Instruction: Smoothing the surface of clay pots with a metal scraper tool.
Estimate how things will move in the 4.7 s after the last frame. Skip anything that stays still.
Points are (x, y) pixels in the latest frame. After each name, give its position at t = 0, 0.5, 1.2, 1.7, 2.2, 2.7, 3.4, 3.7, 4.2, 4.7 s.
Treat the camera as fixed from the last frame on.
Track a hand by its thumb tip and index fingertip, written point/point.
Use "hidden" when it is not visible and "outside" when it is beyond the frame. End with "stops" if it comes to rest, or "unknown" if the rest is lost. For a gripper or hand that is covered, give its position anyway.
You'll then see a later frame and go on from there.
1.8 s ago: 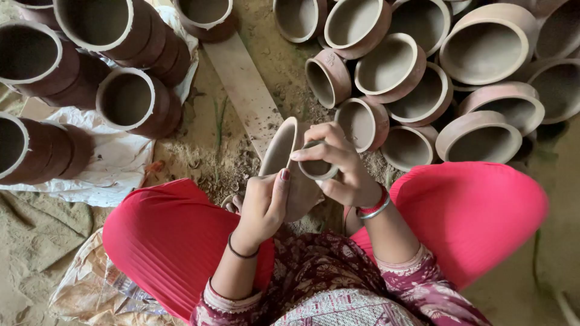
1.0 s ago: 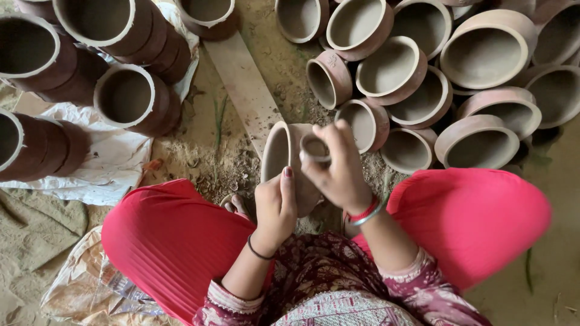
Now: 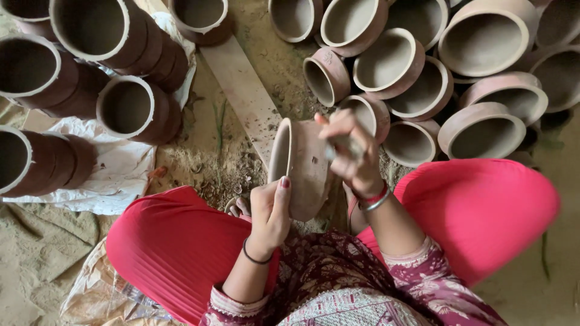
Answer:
shallow clay pot: (300, 168) (289, 167) (293, 161) (317, 180) (323, 176) (272, 158) (252, 156) (268, 160) (266, 169) (279, 178)
metal ring scraper: (339, 148) (311, 120) (296, 164) (306, 139) (324, 110) (307, 193) (292, 191) (272, 189) (279, 193) (315, 148)
left hand: (283, 180)/(290, 203) (291, 168)/(305, 167) (258, 168)/(296, 169) (300, 183)/(297, 203) (308, 185)/(307, 198) (228, 160)/(250, 147) (197, 189)/(250, 136) (212, 166)/(279, 144) (234, 163)/(279, 146) (277, 172)/(293, 166)
right hand: (316, 174)/(311, 152) (317, 120)/(303, 95) (294, 179)/(292, 138) (303, 165)/(295, 137) (333, 107)/(309, 102) (303, 206)/(296, 189) (292, 193)/(299, 150) (267, 206)/(257, 169) (274, 208)/(260, 175) (299, 177)/(291, 148)

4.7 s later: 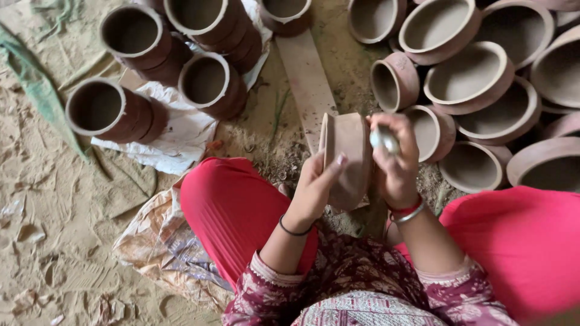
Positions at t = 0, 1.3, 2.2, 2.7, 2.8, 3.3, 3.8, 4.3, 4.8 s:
shallow clay pot: (345, 159) outside outside stops
metal ring scraper: (383, 140) outside outside (537, 106) (528, 107) (483, 116) (429, 127) (439, 142) (417, 158)
reddish-brown clay pot: (208, 83) (208, 83) (208, 83) (219, 102) (228, 107) (346, 170) (387, 165) (410, 164) (410, 189)
left hand: (339, 158)/(353, 157) (501, 2)/outside (254, 110)/(234, 86) (233, 119)/(232, 122) (235, 108)/(234, 114) (290, 135)/(299, 136) (319, 162)/(321, 120) (327, 160)/(329, 118) (335, 168)/(375, 139)
right hand: (361, 165)/(359, 136) outside (576, 130)/(574, 123) unknown

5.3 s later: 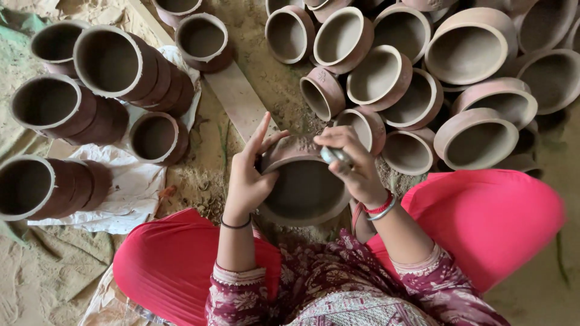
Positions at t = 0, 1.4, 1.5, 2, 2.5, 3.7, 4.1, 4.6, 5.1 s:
metal ring scraper: (336, 158) (343, 145) (334, 155) (341, 149) (343, 130) (301, 168) (350, 125) (323, 153) (307, 108)
reddish-brown clay pot: (302, 183) (306, 177) (310, 186) (297, 173) (299, 173) (298, 200) (292, 172) (261, 163) (279, 160)
left hand: (271, 172)/(270, 113) (262, 177)/(280, 140) (269, 178)/(291, 145) (261, 171)/(241, 121) (274, 166)/(249, 117) (285, 180)/(276, 127) (230, 176)/(265, 155) (205, 180)/(238, 142) (222, 174)/(246, 143)
right hand: (335, 161)/(321, 140) (334, 155)/(325, 134) (325, 160)/(318, 138) (329, 158)/(328, 132) (326, 157)/(325, 120) (307, 177)/(292, 157) (349, 144)/(344, 104) (314, 178)/(316, 134) (294, 135)/(309, 91)

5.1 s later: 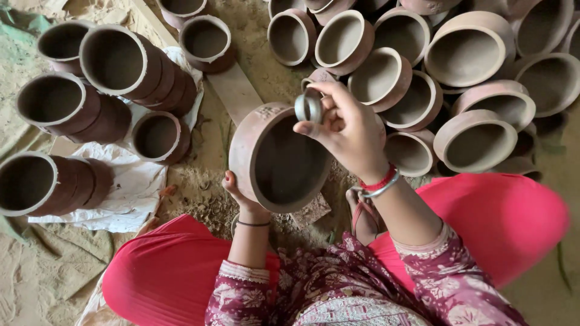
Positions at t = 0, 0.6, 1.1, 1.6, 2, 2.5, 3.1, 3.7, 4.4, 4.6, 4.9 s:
metal ring scraper: (309, 108) (304, 175) (305, 172) (306, 167) (301, 169) (299, 177) (287, 172) (297, 174) (309, 176) (313, 190) (306, 192)
reddish-brown clay pot: (282, 158) (246, 142) (326, 158) (294, 169) (289, 165) (284, 158) (289, 155) (327, 157) (301, 154) (298, 155) (305, 165)
left hand: (225, 172)/(250, 144) (197, 170)/(222, 134) (285, 191)/(271, 138) (286, 165)/(289, 174) (279, 166)/(282, 174) (239, 158)/(255, 176) (238, 154)/(257, 166) (288, 176)/(286, 187) (281, 163)/(288, 186) (265, 159)/(276, 186) (256, 158)/(270, 187)
right hand: (296, 133)/(311, 92) (301, 189)/(298, 153) (347, 119)/(336, 113) (294, 179)/(305, 141) (285, 179)/(302, 145) (286, 197)/(294, 154) (275, 195)/(276, 153) (363, 133)/(349, 119) (289, 192)/(306, 151) (295, 206)/(310, 164) (296, 213)/(298, 173)

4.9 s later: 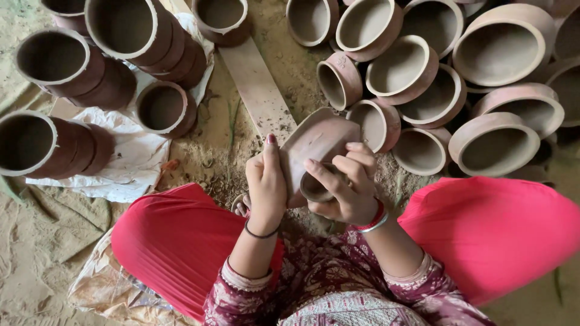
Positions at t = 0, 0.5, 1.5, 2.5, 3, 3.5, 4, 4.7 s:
metal ring scraper: (318, 184) (430, 115) (352, 166) (366, 166) (352, 161) (389, 143) (338, 161) (331, 151)
reddish-brown clay pot: (317, 152) (314, 150) (284, 182) (311, 187) (283, 184) (311, 174) (287, 157) (264, 146)
left hand: (265, 140)/(277, 172) (253, 160)/(279, 141) (337, 207)/(342, 175) (286, 228)/(291, 155) (314, 184)/(332, 172) (258, 200)/(285, 156) (323, 208)/(326, 182) (297, 188)/(296, 159)
right hand: (305, 204)/(312, 163) (438, 136)/(432, 98) (350, 182)/(334, 150) (366, 181)/(350, 153) (356, 178)/(339, 146) (389, 151)/(380, 128) (344, 177)/(345, 151) (334, 169)/(317, 129)

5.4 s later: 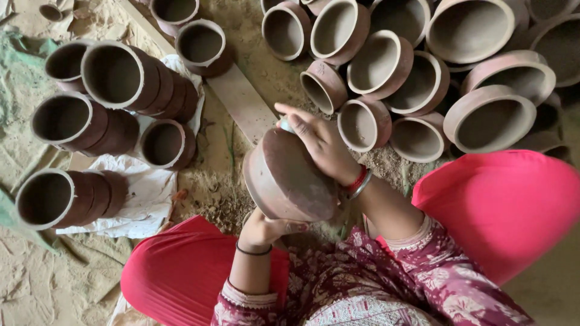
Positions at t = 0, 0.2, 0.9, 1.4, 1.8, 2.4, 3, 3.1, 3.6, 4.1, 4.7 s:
metal ring scraper: (287, 125) (274, 167) (297, 181) (312, 190) (327, 139) (286, 133) (300, 151) (303, 161) (308, 173) (334, 192) (351, 185)
reddish-brown clay pot: (288, 177) (268, 170) (316, 171) (287, 157) (287, 156) (280, 153) (277, 145) (272, 145) (276, 158) (280, 154) (285, 156)
left hand: (293, 225)/(301, 171) (281, 217)/(283, 162) (308, 229)/(323, 207) (254, 165)/(263, 165) (256, 167)/(264, 168) (252, 175)/(261, 167) (266, 176)/(282, 149) (258, 174)/(286, 149) (264, 155)/(279, 148) (268, 144)/(281, 160) (268, 147)/(279, 154)
right hand: (289, 128)/(273, 113) (273, 187)/(254, 148) (328, 102)/(307, 100) (314, 203)/(297, 171) (332, 134)/(326, 114) (279, 152)/(281, 96) (281, 169)/(300, 125) (283, 177)/(302, 136) (291, 187)/(296, 147) (320, 202)/(320, 167) (345, 196)/(343, 160)

